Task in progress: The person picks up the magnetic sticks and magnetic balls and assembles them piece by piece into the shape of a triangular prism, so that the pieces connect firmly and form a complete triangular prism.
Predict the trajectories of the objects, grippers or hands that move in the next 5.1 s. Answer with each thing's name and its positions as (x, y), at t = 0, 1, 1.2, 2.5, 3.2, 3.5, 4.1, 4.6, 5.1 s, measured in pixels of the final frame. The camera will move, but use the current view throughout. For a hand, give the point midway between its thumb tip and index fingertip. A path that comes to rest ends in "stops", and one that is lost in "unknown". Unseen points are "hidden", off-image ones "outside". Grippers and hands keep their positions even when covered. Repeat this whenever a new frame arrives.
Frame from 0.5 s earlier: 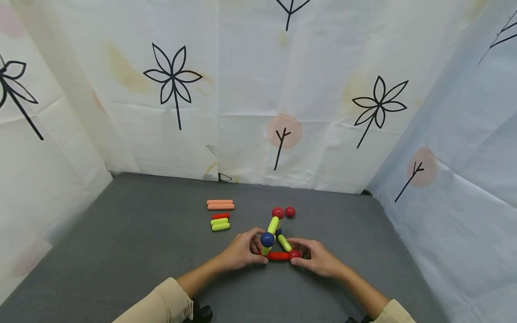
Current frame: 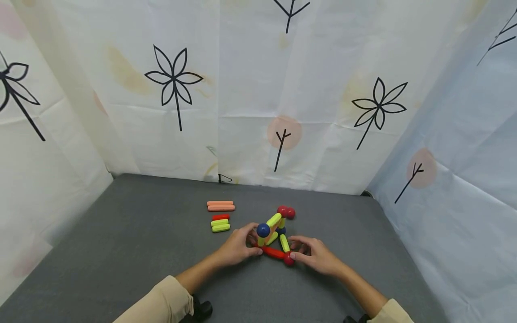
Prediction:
lime green magnetic stick: (221, 228) (221, 228) (221, 228) (279, 255) stops
red magnetic ball: (290, 214) (290, 214) (290, 214) (290, 214) (290, 214) (290, 214) (290, 214) (292, 210) (303, 204)
left hand: (262, 241) (242, 220) (226, 221) (281, 255) (260, 243) (259, 233) stops
right hand: (288, 248) (286, 237) (286, 236) (286, 237) (286, 236) (286, 236) (294, 212) (292, 214) (301, 206)

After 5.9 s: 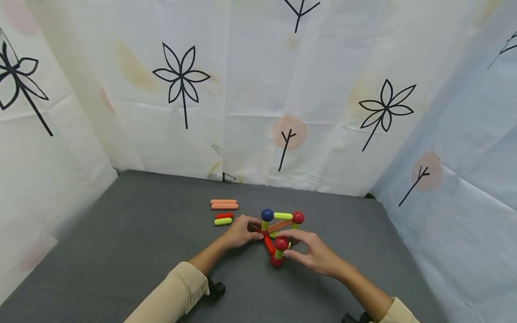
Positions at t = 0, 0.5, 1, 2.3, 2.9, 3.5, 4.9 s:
long peach magnetic stick: (225, 206) (225, 206) (225, 206) (218, 206) (253, 223) (270, 237) (274, 239)
left hand: (263, 233) (264, 233) (260, 232) (217, 206) (251, 223) (270, 239) (222, 219)
right hand: (279, 245) (300, 241) (288, 235) stops

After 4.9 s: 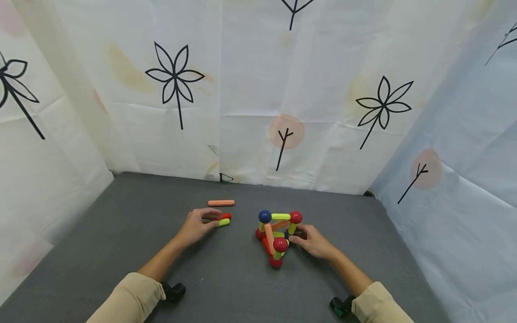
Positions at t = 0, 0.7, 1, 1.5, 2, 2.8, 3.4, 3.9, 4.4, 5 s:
lime green magnetic stick: (278, 255) (278, 255) (278, 255) (278, 255) (278, 255) (269, 255) (261, 233) stops
lime green magnetic stick: (223, 223) (232, 227) (253, 230) (270, 232) (273, 230) (270, 228) (272, 213) stops
red magnetic ball: (280, 245) (280, 245) (280, 245) (280, 245) (280, 245) (273, 244) (262, 222) stops
long peach magnetic stick: (270, 237) (270, 237) (270, 237) (270, 237) (270, 237) (265, 239) (271, 225) stops
left hand: (220, 220) (229, 225) (246, 223) (262, 224) (266, 223) (267, 240) (259, 230) (252, 227) (216, 197) (210, 199)
right hand: (287, 235) (286, 236) (286, 236) (286, 236) (287, 236) (289, 245) (287, 247) stops

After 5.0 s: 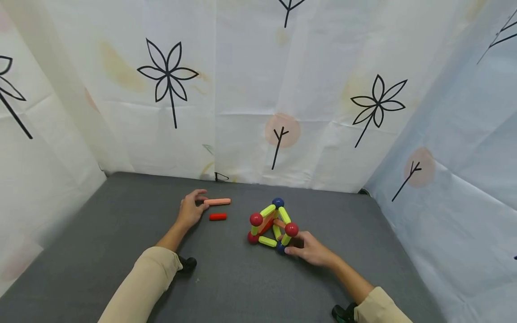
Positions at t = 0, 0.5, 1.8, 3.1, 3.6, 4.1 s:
long peach magnetic stick: (217, 202) (219, 212) (271, 236) stops
short red magnetic stick: (218, 216) (218, 216) (218, 216) (218, 216) (268, 219) (275, 227)
left hand: (205, 198) (205, 203) (259, 223) (218, 212) (266, 217) (277, 225)

